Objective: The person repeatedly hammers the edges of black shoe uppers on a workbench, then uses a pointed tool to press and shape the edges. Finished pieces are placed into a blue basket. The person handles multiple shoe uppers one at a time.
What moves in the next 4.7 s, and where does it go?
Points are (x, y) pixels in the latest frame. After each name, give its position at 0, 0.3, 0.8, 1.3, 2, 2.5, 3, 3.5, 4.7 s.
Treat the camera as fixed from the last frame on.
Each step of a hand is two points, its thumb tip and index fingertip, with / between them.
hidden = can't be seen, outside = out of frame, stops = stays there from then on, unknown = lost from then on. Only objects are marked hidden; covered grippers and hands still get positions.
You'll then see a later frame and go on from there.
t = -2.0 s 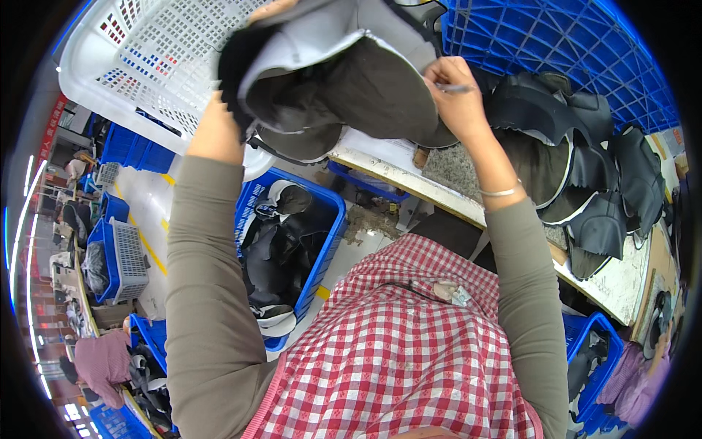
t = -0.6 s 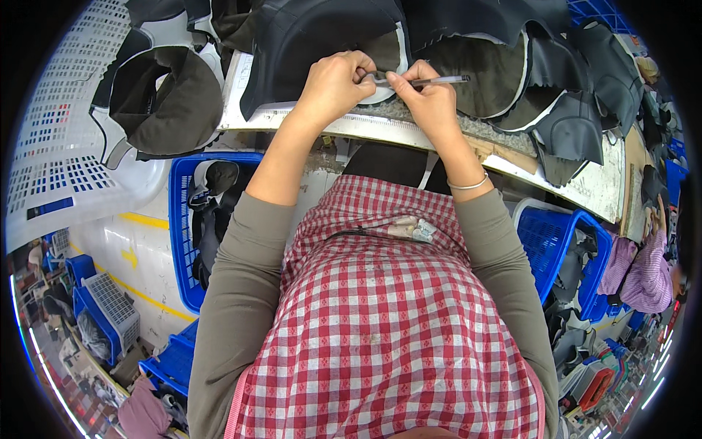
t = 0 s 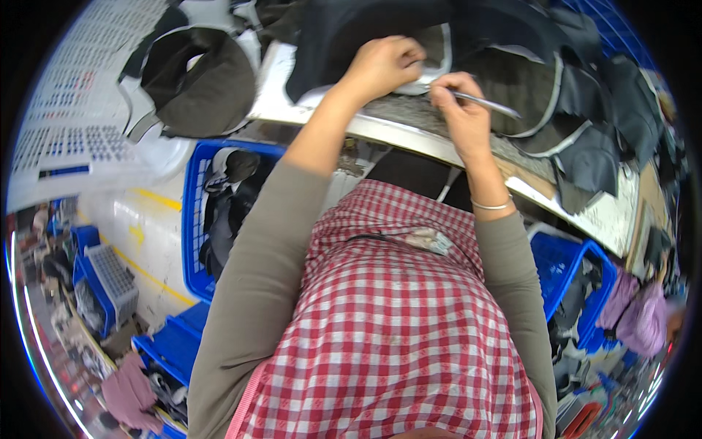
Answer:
pen-like pointed tool: (478, 101) (463, 85) (449, 85) (325, 75) (358, 79) (344, 76) (392, 74) (428, 35) (311, 111)
black shoe upper with olive lining: (367, 42) (356, 28) stops
shoe upper with white and olive lining: (195, 79) (195, 79) (180, 71) (246, 109) (244, 105) (242, 110) (248, 99) outside (248, 50)
black shoe upper with olive lining: hidden hidden hidden hidden hidden hidden hidden (111, 17) outside
left hand: (417, 67)/(418, 54) (344, 86)/(362, 75) (183, 96)/(180, 95) (281, 145)/(282, 155) (310, 97)/(295, 87) (310, 97)/(294, 86) (208, 93)/(206, 92) unknown
right hand: (427, 87)/(430, 87) (430, 59)/(415, 55) (412, 70)/(402, 67) (281, 82)/(271, 90) (320, 88)/(329, 87) (318, 96)/(332, 92) (350, 82)/(359, 87) (340, 12)/outside (292, 110)/(278, 84)

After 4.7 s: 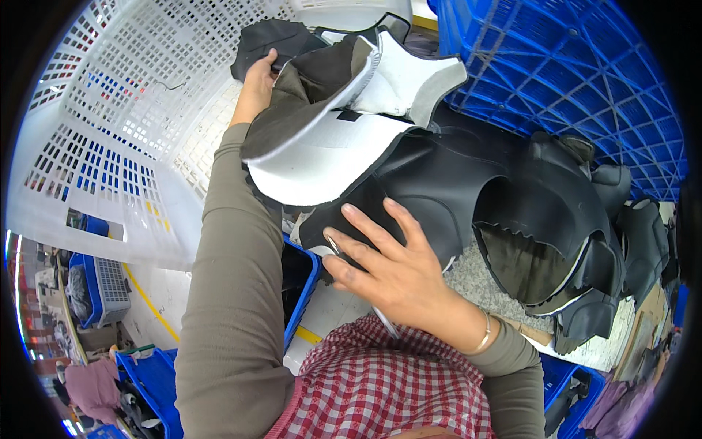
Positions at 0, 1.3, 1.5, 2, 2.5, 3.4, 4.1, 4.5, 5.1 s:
pen-like pointed tool: (362, 285) (502, 210) (501, 246) (497, 276) (493, 268) (548, 320) (541, 328) hidden hidden
black shoe upper with olive lining: (274, 46) (462, 221) (443, 243) (431, 246) (425, 245) (421, 248) (471, 281) (474, 294) (412, 247)
left hand: (272, 46)/(271, 47) (458, 294)/(489, 274) (444, 279)/(447, 238) (461, 238)/(454, 194) (460, 233)/(454, 190) (421, 303)/(410, 282) (370, 266)/(437, 279) (407, 362)/(417, 313) (437, 225)/(429, 180)
right hand: (344, 275)/(337, 252) (492, 203)/(524, 196) (507, 231)/(526, 217) (467, 264)/(468, 263) (459, 259)/(468, 261) (544, 334)/(546, 324) (539, 334)/(545, 321) (551, 297)/(557, 285) (554, 318)/(557, 311)

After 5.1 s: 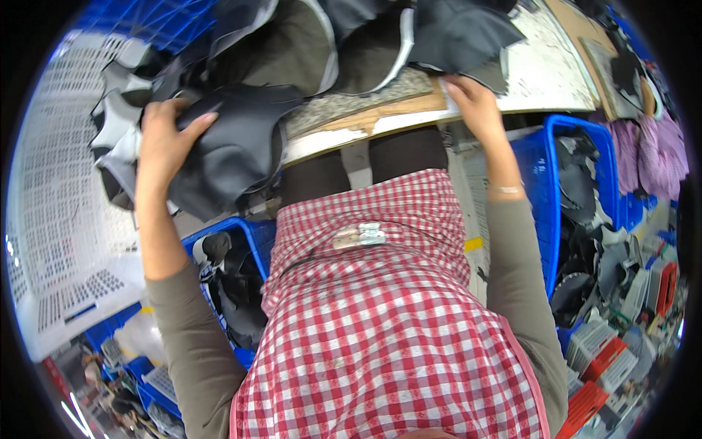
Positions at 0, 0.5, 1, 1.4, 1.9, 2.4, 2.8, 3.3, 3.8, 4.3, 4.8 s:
black shoe upper with olive lining: (228, 148) (272, 91) (276, 105) (270, 113) (274, 120) (286, 127) (293, 122) (290, 120) (309, 119) (316, 116) (316, 102)
left hand: (207, 121)/(184, 105) (209, 172)/(206, 152) (232, 179)/(217, 162) (231, 189)/(217, 174) (243, 207)/(241, 191) (258, 214)/(265, 201) (265, 209)/(274, 194) (262, 200)/(271, 184) (249, 197)/(249, 189) (256, 178)/(255, 165) (269, 167)/(266, 157)
right hand: (447, 84)/(447, 78) (350, 130)/(340, 89) (356, 150)/(332, 117) (347, 169)/(324, 109) (356, 187)/(365, 187) (362, 237)/(361, 211) (387, 214)/(391, 208) (365, 201)/(374, 191) (464, 85)/(450, 95) (445, 141)/(387, 175) (329, 139)/(312, 112)

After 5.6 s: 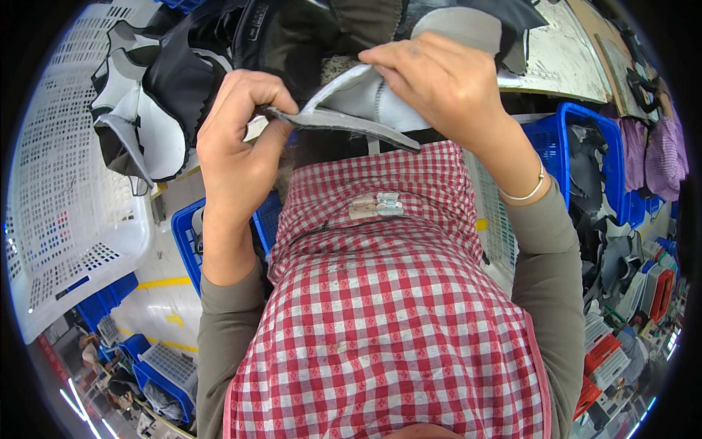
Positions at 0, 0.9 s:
black shoe upper with olive lining: (351, 60) (330, 112)
left hand: (278, 126)/(281, 108) (309, 184)/(306, 154)
right hand: (384, 64)/(375, 53) (363, 143)/(352, 137)

